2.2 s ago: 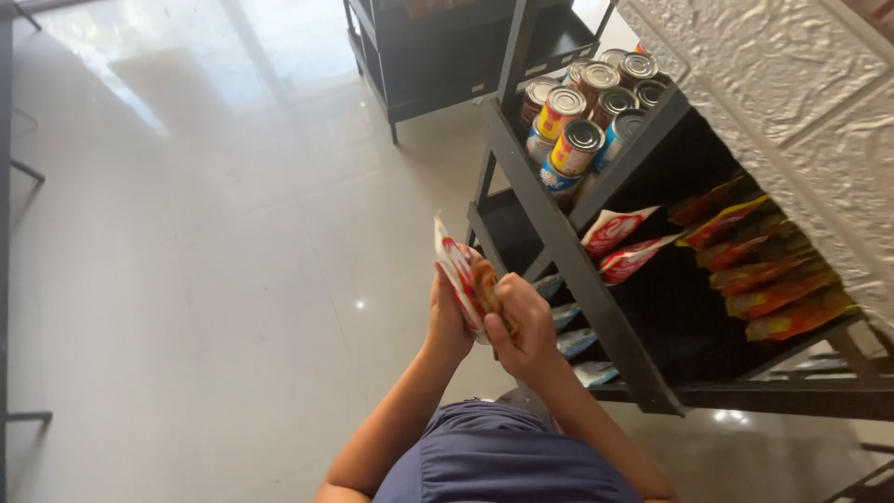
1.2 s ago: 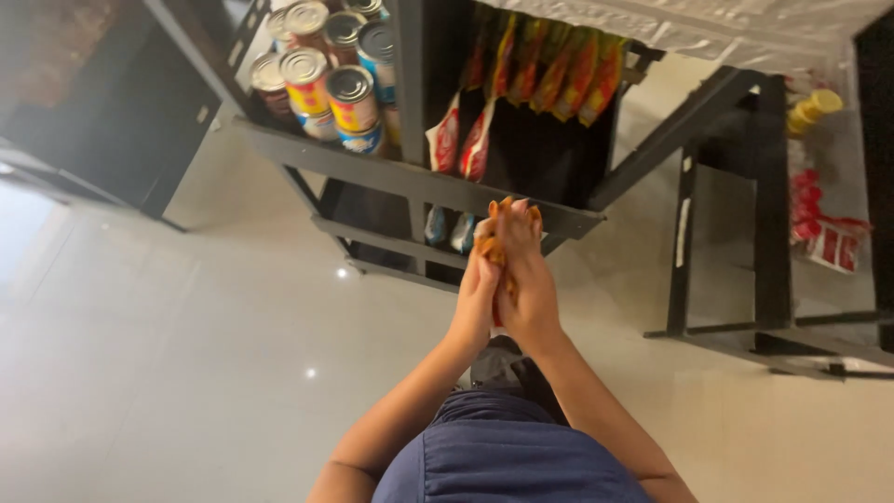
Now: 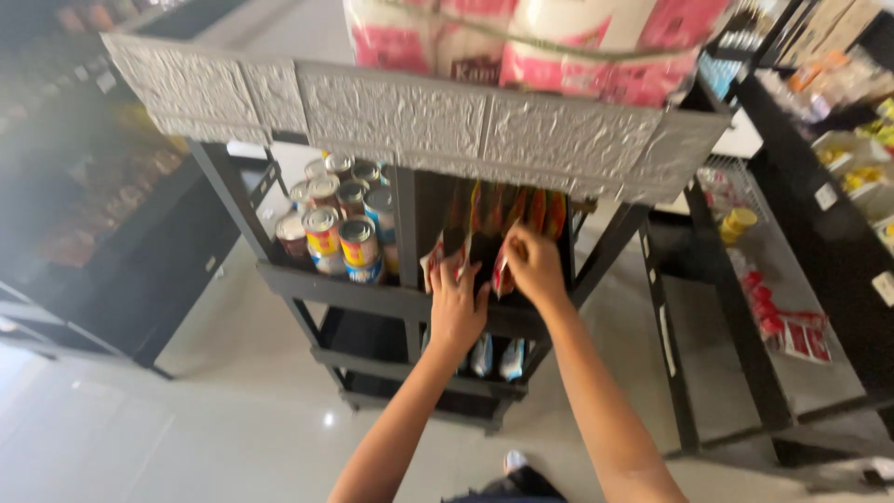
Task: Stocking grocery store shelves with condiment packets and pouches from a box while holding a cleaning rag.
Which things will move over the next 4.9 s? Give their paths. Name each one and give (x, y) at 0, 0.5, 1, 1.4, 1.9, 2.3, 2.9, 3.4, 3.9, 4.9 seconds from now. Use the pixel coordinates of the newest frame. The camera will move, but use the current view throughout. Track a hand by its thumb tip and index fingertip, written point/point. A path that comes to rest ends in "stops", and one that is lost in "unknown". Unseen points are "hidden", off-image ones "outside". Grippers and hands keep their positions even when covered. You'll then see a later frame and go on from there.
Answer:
orange cleaning rag: (518, 251) (510, 304) (493, 282) (619, 354) (761, 324) (719, 232) (692, 145) (677, 61) (619, 22) (624, 26)
white and red soy sauce pouch: hidden hidden hidden hidden hidden hidden hidden (587, 43) (587, 43) (608, 37)
left hand: (484, 286)/(474, 259) (485, 287)/(468, 253) (477, 299)/(466, 279) (604, 358)/(604, 346) (727, 311)/(729, 301) (696, 206)/(696, 200) (678, 118)/(677, 114) (634, 55)/(634, 49) (580, 26)/(581, 30) (623, 43)/(605, 20)
right hand: (506, 241)/(511, 243) (514, 268)/(514, 265) (494, 288)/(500, 290) (622, 362)/(622, 351) (769, 319)/(769, 317) (725, 230)/(725, 228) (698, 142)/(696, 141) (682, 59)/(681, 60) (625, 17)/(623, 19) (623, 18)/(617, 23)

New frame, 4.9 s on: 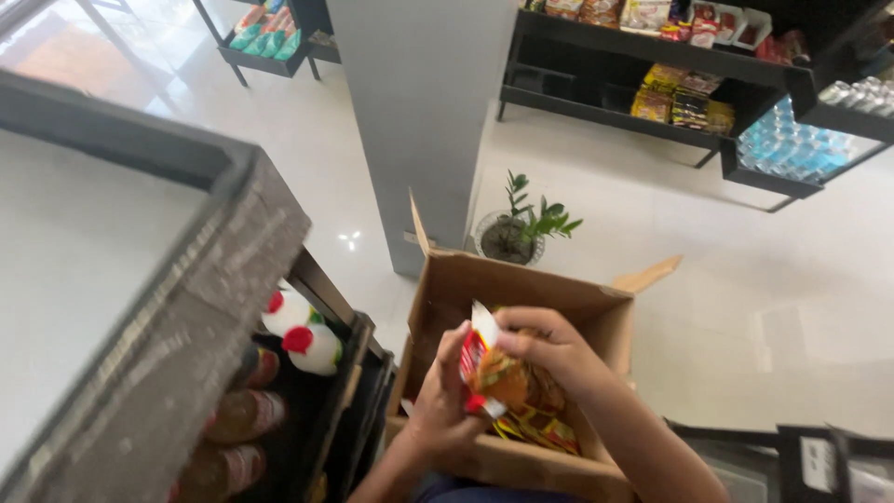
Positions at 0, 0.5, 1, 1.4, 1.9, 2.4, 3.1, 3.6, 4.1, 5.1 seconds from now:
orange cleaning rag: (506, 374) (558, 347) outside outside outside outside outside outside hidden hidden
white and red soy sauce pouch: (478, 358) (543, 357) (590, 500) outside outside outside outside outside hidden hidden
left hand: (504, 407)/(465, 323) (537, 347)/(549, 308) (582, 495)/(564, 433) outside outside outside outside outside unknown
right hand: (507, 344)/(496, 344) (587, 368)/(567, 320) (617, 466)/(591, 413) outside outside outside outside outside unknown

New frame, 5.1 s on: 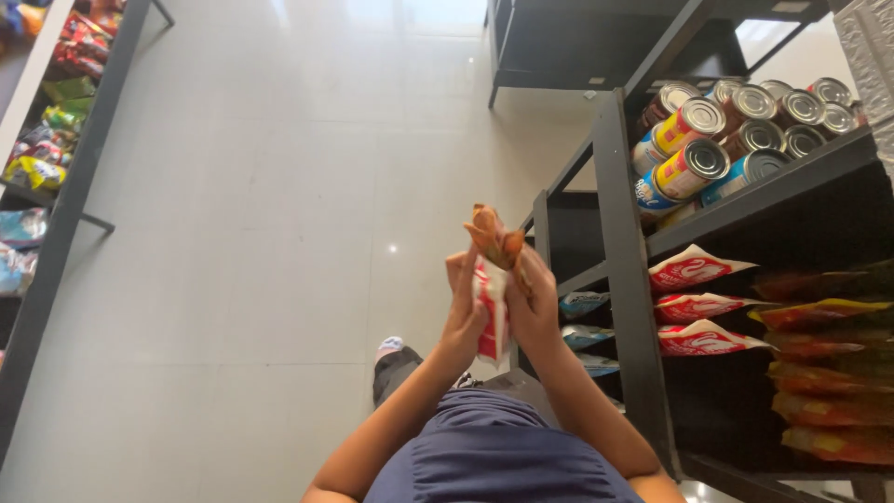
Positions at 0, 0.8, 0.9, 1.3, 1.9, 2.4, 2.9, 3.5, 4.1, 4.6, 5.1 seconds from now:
orange cleaning rag: (494, 240) (437, 205) (418, 190) (465, 201) (529, 219) (581, 298) (574, 326) (583, 335) (587, 416) (645, 438) (701, 404)
white and red soy sauce pouch: (489, 307) (452, 277) (425, 227) (441, 221) (503, 226) (508, 299) (520, 345) (549, 342) (582, 362) (659, 378) (747, 398)
left hand: (479, 297)/(471, 247) (441, 238)/(476, 237) (402, 210)/(449, 204) (404, 208)/(455, 208) (499, 273)/(501, 189) (515, 296)/(529, 304) (510, 367)/(543, 353) (564, 330)/(570, 343) (602, 334)/(619, 331) (681, 362)/(705, 359) (760, 391)/(793, 371)
right hand: (512, 270)/(506, 239) (449, 181)/(456, 169) (410, 203)/(419, 167) (447, 209)/(459, 186) (499, 227)/(523, 198) (562, 268)/(572, 280) (575, 294)/(581, 309) (597, 332)/(628, 315) (558, 386)/(592, 376) (622, 398)/(645, 408) (700, 380)/(780, 404)

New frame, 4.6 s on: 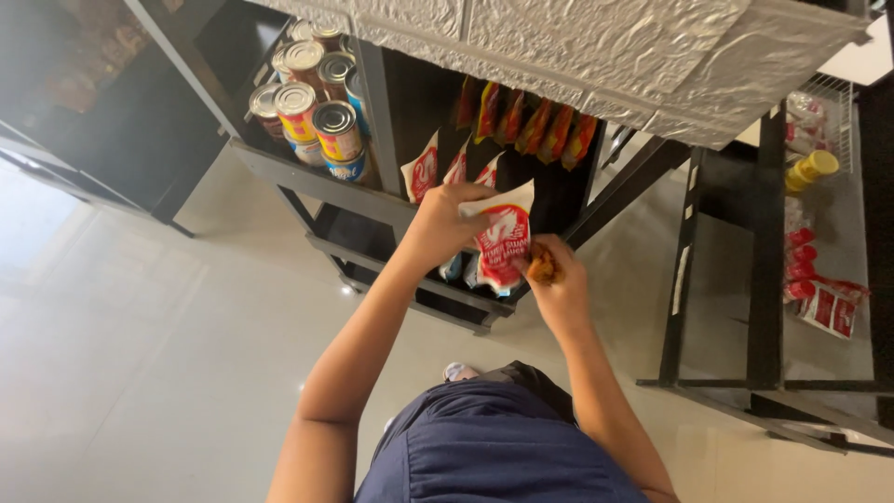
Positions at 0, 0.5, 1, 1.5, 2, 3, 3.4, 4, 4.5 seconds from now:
orange cleaning rag: (542, 267) (532, 216) (521, 223) (526, 234) (557, 246) (786, 205) (788, 105) outside outside
white and red soy sauce pouch: (501, 240) (536, 187) (528, 176) (529, 176) (502, 134) stops
left hand: (495, 222)/(499, 202) (536, 173)/(531, 145) (519, 182)/(511, 150) (521, 197)/(508, 164) (533, 246)/(526, 228) (768, 182)/(774, 173) (790, 68)/(790, 61) outside outside
right hand: (509, 269)/(522, 255) (515, 207)/(549, 168) (507, 221)/(525, 214) (511, 235)/(517, 208) (540, 245)/(543, 228) (793, 198)/(794, 185) (797, 98)/(790, 90) outside outside

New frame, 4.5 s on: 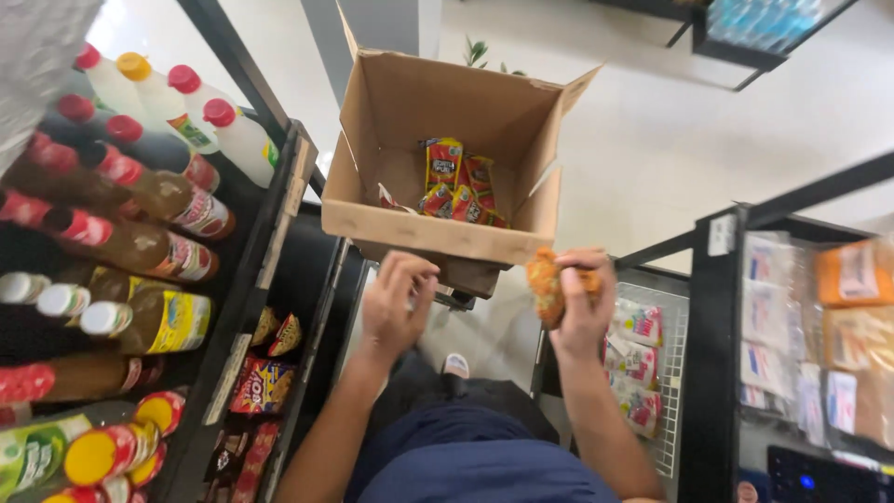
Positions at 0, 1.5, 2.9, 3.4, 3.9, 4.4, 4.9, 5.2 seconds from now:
orange cleaning rag: (553, 284) (447, 212) (406, 435) outside outside outside outside outside
white and red soy sauce pouch: (393, 201) (377, 188) outside outside outside outside outside outside
red and yellow Datu Puti pouch: hidden (405, 205) (397, 464) outside outside outside outside outside
left hand: (431, 275)/(431, 271) (383, 235)/(369, 184) (409, 468)/(401, 441) outside outside outside outside outside
right hand: (568, 272)/(565, 269) (442, 204)/(414, 194) (374, 451)/(348, 468) outside outside outside outside outside

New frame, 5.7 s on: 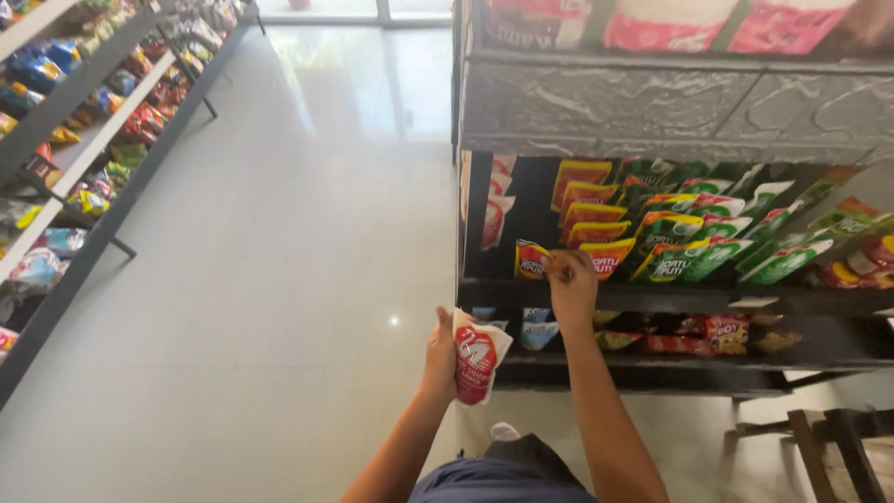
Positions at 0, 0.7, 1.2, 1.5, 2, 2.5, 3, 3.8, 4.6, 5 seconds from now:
orange cleaning rag: (562, 268) (456, 338) (428, 331) (428, 381) (438, 386) (489, 324) (469, 344) (379, 333) (296, 229) (278, 190)
white and red soy sauce pouch: (476, 359) (460, 362) (443, 362) (426, 356) (429, 355) (450, 382) (443, 340) (390, 353) (302, 269) (290, 215)
left hand: (438, 310)/(471, 322) (432, 327)/(467, 323) (404, 331)/(439, 324) (395, 339)/(432, 333) (405, 341)/(434, 340) (428, 361)/(447, 358) (426, 341)/(431, 322) (354, 328)/(398, 313) (293, 236)/(318, 253) (274, 206)/(300, 215)
right hand: (543, 259)/(551, 256) (456, 335)/(451, 310) (422, 338)/(422, 312) (422, 377)/(409, 354) (435, 373)/(441, 372) (490, 303)/(487, 302) (435, 356)/(456, 325) (365, 335)/(351, 312) (292, 204)/(292, 202) (276, 195)/(282, 186)

